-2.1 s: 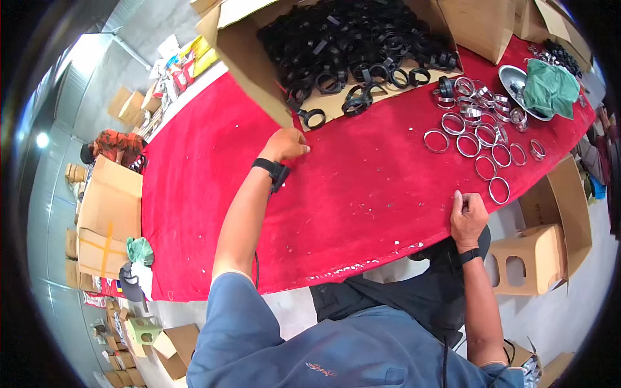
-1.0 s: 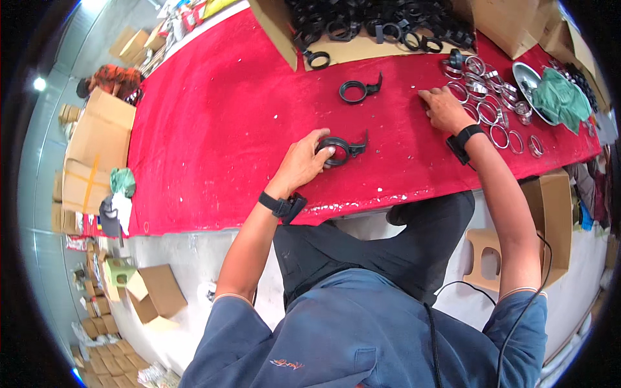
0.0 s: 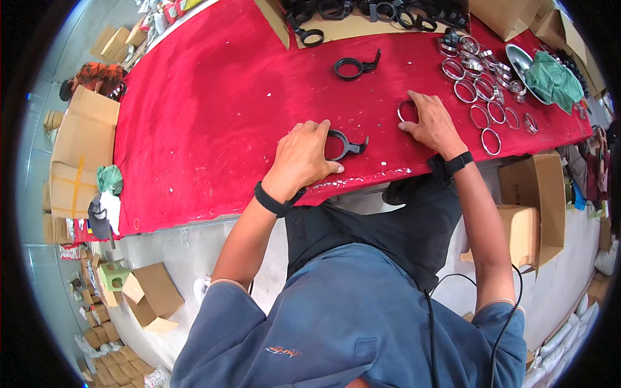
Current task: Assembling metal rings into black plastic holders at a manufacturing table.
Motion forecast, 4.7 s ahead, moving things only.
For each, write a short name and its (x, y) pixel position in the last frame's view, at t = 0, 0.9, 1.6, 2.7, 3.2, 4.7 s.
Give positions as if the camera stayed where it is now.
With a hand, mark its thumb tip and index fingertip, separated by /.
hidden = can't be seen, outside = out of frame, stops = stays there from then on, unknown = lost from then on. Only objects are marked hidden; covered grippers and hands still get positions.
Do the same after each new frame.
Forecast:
black plastic holder: (338, 145) (337, 126) (329, 147) (346, 157) (342, 156) (200, 117)
shiny metal ring: (408, 112) (393, 125) (389, 143) (358, 167) (349, 165) (198, 121)
left hand: (335, 164)/(325, 121) (342, 146)/(344, 107) (320, 148)/(329, 119) (347, 164)/(353, 135) (345, 168)/(355, 144) (214, 124)/(201, 113)
right hand: (404, 125)/(411, 90) (416, 116)/(393, 100) (417, 129)/(383, 119) (365, 193)/(362, 149) (358, 189)/(358, 149) (485, 139)/(505, 122)

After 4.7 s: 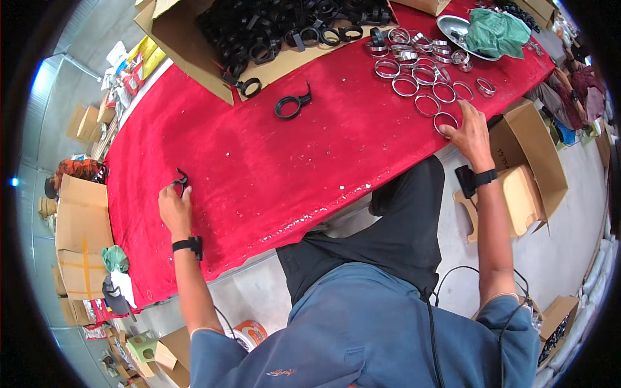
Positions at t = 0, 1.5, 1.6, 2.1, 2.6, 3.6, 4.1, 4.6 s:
black plastic holder: (289, 106) (290, 200) (291, 199) (292, 203) (294, 202) (319, 202) (324, 210) (329, 216)
shiny metal ring: (445, 124) (355, 194) (359, 194) (342, 183) (349, 197) (363, 195) (337, 206) (342, 210)
left hand: (192, 189)/(179, 182) (287, 219)/(295, 165) (290, 218)/(294, 161) (297, 217)/(302, 169) (312, 224)/(298, 168) (340, 226)/(321, 171) (341, 237)/(324, 177) (343, 244)/(330, 184)
right hand: (446, 125)/(460, 100) (402, 183)/(353, 143) (406, 189)/(359, 144) (380, 170)/(353, 137) (392, 207)/(363, 143) (374, 213)/(364, 161) (341, 235)/(334, 176) (346, 237)/(337, 182)

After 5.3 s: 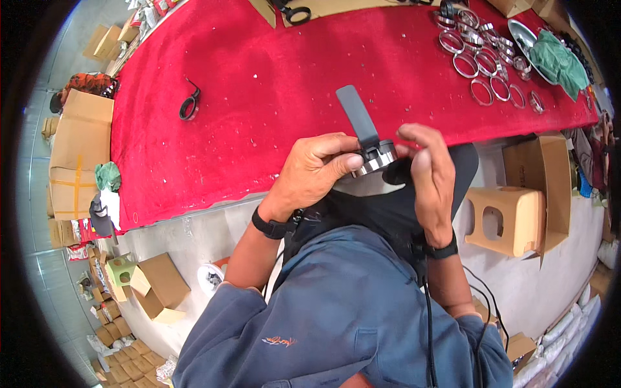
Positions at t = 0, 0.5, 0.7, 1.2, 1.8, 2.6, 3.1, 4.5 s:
black plastic holder: (371, 150) (398, 165) (400, 166) (390, 155) (254, 89) (186, 124) stops
black plastic holder: (298, 15) (298, 15) (298, 15) (298, 15) (298, 15) (292, 13) (315, 53) (359, 104)
shiny metal ring: (375, 162) (399, 179) (400, 179) (388, 166) (254, 94) (183, 129) stops
shiny metal ring: (481, 92) (481, 92) (481, 92) (481, 92) (481, 92) (470, 92) (473, 109) (432, 113)
left hand: (362, 158)/(368, 147) (395, 194)/(387, 162) (400, 191)/(390, 165) (380, 181)/(381, 157) (242, 101)/(241, 90) (305, 19)/(293, 12) (310, 71)/(313, 40) (356, 127)/(332, 75)
right hand: (414, 150)/(405, 134) (418, 130)/(409, 156) (423, 129)/(412, 159) (423, 120)/(409, 149) (456, 111)/(437, 114) (457, 94)/(476, 81) (474, 121)/(473, 87) (469, 119)/(415, 82)

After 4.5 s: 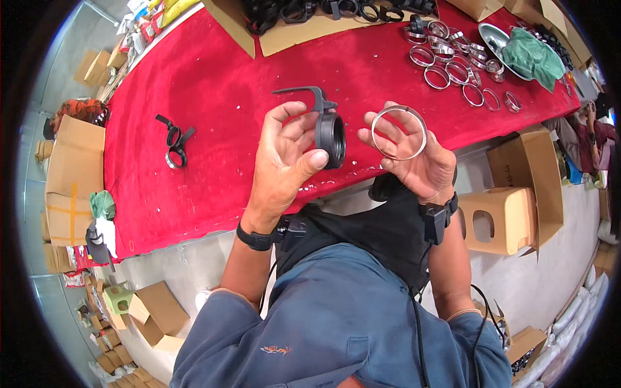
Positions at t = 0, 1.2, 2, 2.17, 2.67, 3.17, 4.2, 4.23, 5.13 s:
black plastic holder: (327, 134) (346, 144) (383, 148) (379, 145) (375, 137) (221, 115) hidden hidden (181, 136)
black plastic holder: hidden hidden hidden hidden hidden hidden (261, 25) (265, 26) (299, 117)
shiny metal ring: (399, 133) (358, 152) (370, 159) (363, 157) (363, 148) (220, 121) hidden hidden hidden
shiny metal ring: (437, 78) (437, 78) (437, 78) (437, 78) (437, 78) (437, 78) (437, 83) (438, 84) (394, 119)
left hand: (329, 153)/(307, 105) (348, 182)/(333, 115) (373, 156)/(362, 151) (355, 136)/(351, 149) (354, 129)/(350, 151) (233, 130)/(223, 127) (261, 33)/(258, 27) (264, 35)/(261, 30) (308, 136)/(295, 106)
right hand: (437, 133)/(385, 103) (352, 183)/(360, 122) (418, 123)/(394, 139) (402, 119)/(383, 136) (405, 106)/(380, 136) (404, 114)/(385, 121) (429, 98)/(442, 99) (429, 98)/(442, 100) (388, 128)/(398, 103)

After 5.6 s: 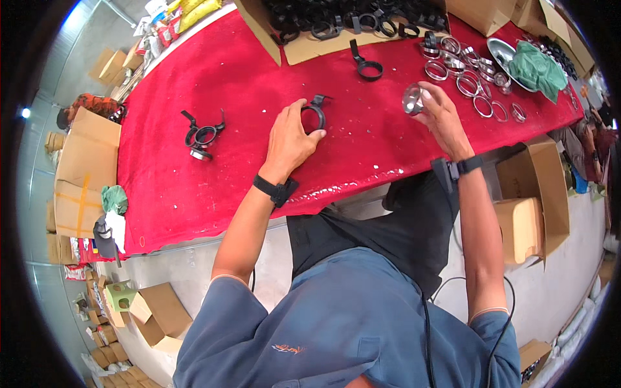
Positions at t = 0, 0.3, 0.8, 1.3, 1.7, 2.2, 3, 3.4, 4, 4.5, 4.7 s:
black plastic holder: (312, 116) (307, 122) (307, 122) (306, 123) (305, 124) (344, 137) (341, 136) (364, 143) (343, 131) (350, 135) (357, 140)
shiny metal ring: (415, 100) (395, 111) (394, 119) (436, 136) (418, 127) (381, 142) (401, 145) (381, 145) (383, 126) (396, 127) (374, 139)
thin metal ring: hidden hidden (391, 129) (337, 87) stops
left hand: (324, 135)/(305, 101) (372, 143)/(359, 88) (380, 129)/(383, 113) (329, 91)/(322, 70) (302, 133)/(285, 113) (345, 157)/(345, 130) (340, 146)/(334, 118) (365, 169)/(362, 122) (331, 141)/(343, 117) (339, 144)/(346, 120) (357, 156)/(355, 123)
right hand: (422, 94)/(418, 83) (419, 105)/(399, 89) (409, 121)/(402, 106) (461, 140)/(431, 103) (446, 118)/(409, 104) (400, 139)/(379, 125) (408, 155)/(401, 124) (373, 179)/(385, 130) (386, 127)/(383, 105) (412, 123)/(392, 107) (374, 166)/(383, 112)

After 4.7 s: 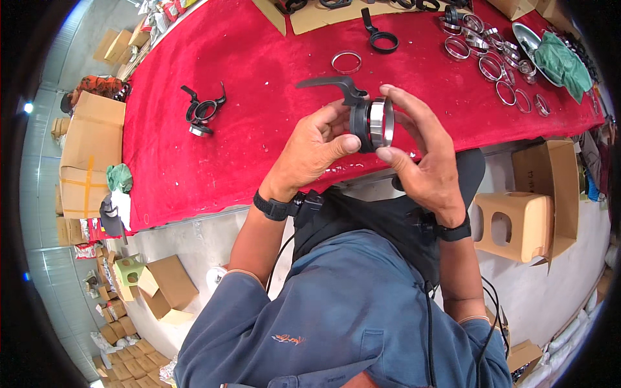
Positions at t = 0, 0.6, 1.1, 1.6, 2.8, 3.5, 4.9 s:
black plastic holder: (361, 121) (361, 129) (381, 129) (396, 136) (200, 111) (194, 114) (194, 114)
black plastic holder: (382, 41) (382, 41) (382, 41) (382, 41) (382, 41) (382, 41) (344, 42)
shiny metal ring: (380, 123) (371, 137) (383, 136) (393, 142) (198, 114) (191, 116) (191, 116)
thin metal ring: (345, 62) (345, 62) (345, 62) (345, 62) (345, 62) (348, 62) (372, 74)
shiny metal ring: (506, 92) (506, 92) (506, 92) (506, 92) (505, 92) (438, 103) (487, 158)
left hand: (361, 139)/(362, 99) (365, 154)/(363, 105) (381, 150)/(380, 127) (363, 117)/(367, 131) (204, 116)/(193, 105) (355, 74)/(337, 54) (351, 52)/(339, 30)
right hand: (381, 151)/(394, 89) (373, 162)/(379, 105) (412, 115)/(407, 109) (426, 98)/(413, 132) (496, 97)/(504, 93) (429, 119)/(436, 87) (480, 174)/(457, 103)

